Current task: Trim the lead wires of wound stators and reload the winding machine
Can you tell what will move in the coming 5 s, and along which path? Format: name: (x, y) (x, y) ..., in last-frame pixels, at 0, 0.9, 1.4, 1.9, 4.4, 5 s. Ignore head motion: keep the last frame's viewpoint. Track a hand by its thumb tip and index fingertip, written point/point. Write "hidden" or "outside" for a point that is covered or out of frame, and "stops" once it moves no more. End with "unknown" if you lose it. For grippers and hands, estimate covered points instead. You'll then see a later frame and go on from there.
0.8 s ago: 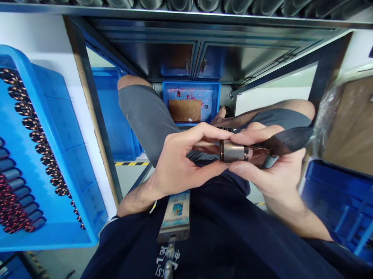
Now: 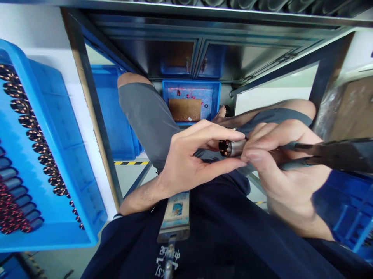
teal-handled wire cutters: (326, 155) (347, 159) (251, 155) (251, 154) (212, 149) (236, 150)
copper-wound steel stator: (232, 147) (243, 143) (220, 124) (228, 130) hidden hidden
left hand: (252, 179)/(251, 139) (260, 170)/(246, 146) (235, 139)/(218, 132) (256, 147)/(230, 145) (9, 194)/outside unknown
right hand: (238, 149)/(249, 155) (260, 152)/(265, 158) (239, 160)/(233, 153) (239, 157)/(233, 152) (203, 162)/(197, 155) (231, 156)/(221, 146)

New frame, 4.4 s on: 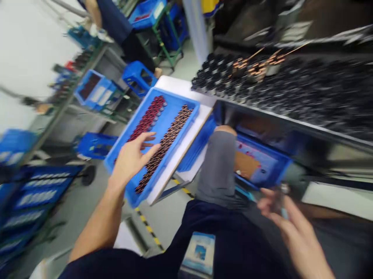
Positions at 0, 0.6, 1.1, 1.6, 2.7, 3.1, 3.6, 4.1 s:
teal-handled wire cutters: (282, 201) (305, 231) outside outside (352, 217) outside outside outside
copper-wound steel stator: (257, 71) (248, 67) (330, 133) (317, 197) (301, 183) (313, 207) (312, 208) (299, 183)
left hand: (164, 146)/(159, 136) (256, 79)/(254, 62) (334, 156)/(342, 109) (314, 238)/(323, 195) (310, 214)/(299, 186) (363, 235)/(330, 191) (340, 233)/(335, 207) (313, 194)/(295, 182)
right hand: (265, 207)/(261, 197) (296, 232)/(282, 213) (330, 222)/(329, 200) (321, 203)/(328, 208) (302, 206)/(304, 190) (306, 211)/(310, 195) (329, 211)/(318, 214) (305, 219)/(312, 201)

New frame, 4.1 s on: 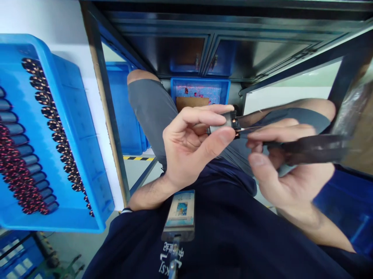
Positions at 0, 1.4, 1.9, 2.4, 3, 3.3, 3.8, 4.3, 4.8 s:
teal-handled wire cutters: (297, 151) hidden (209, 170) (216, 176) (370, 153) (323, 139) (345, 127) (241, 145) (244, 145)
copper-wound steel stator: (224, 124) (63, 203) hidden hidden hidden hidden hidden hidden hidden
copper-wound steel stator: hidden hidden hidden outside (228, 133) (234, 135) (230, 125) (201, 115) (213, 120)
left hand: (237, 140)/(222, 123) (70, 185)/(68, 190) outside outside (238, 153)/(237, 119) (236, 144)/(251, 124) (242, 146)/(240, 118) (204, 132)/(199, 113) (220, 139)/(212, 117)

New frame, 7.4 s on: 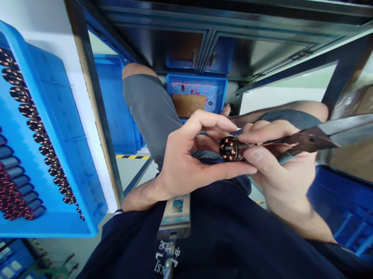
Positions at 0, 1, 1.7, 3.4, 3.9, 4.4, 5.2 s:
teal-handled wire cutters: (312, 140) hidden (252, 153) hidden hidden hidden (341, 141)
copper-wound steel stator: (233, 149) (233, 137) (230, 135) (30, 227) hidden hidden hidden
left hand: (254, 168)/(248, 133) (244, 169)/(231, 131) (248, 174)/(228, 136) (45, 210)/(40, 212) (27, 203)/(18, 190) unknown

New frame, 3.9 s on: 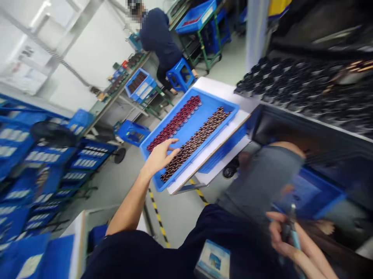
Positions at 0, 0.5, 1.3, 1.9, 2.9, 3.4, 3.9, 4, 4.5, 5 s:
copper-wound steel stator: (351, 74) (354, 63) outside (350, 200) outside (364, 247) (363, 249) (370, 250) outside outside
left hand: (182, 151)/(180, 144) (350, 77)/(359, 50) outside (354, 208)/(341, 195) outside outside outside outside outside outside

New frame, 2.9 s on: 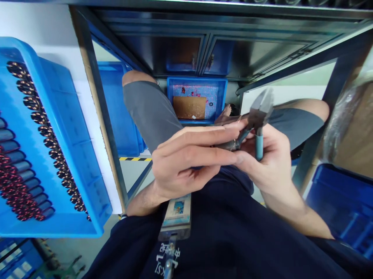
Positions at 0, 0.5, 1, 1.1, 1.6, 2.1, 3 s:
teal-handled wire cutters: (257, 122) (278, 145) (312, 124) (275, 131) (306, 144) (274, 152) (247, 159)
copper-wound steel stator: (228, 142) (228, 153) (229, 151) (231, 153) (232, 150) (229, 143) (224, 144)
left hand: (231, 162)/(228, 153) (240, 186)/(238, 141) (241, 181)/(240, 140) (241, 187)/(241, 142) (246, 185)/(248, 139) (241, 159)/(232, 141) (233, 153)/(227, 147)
right hand: (219, 163)/(225, 132) (224, 161)/(225, 142) (235, 157)/(245, 121) (218, 162)/(227, 121) (240, 148)/(242, 152) unknown

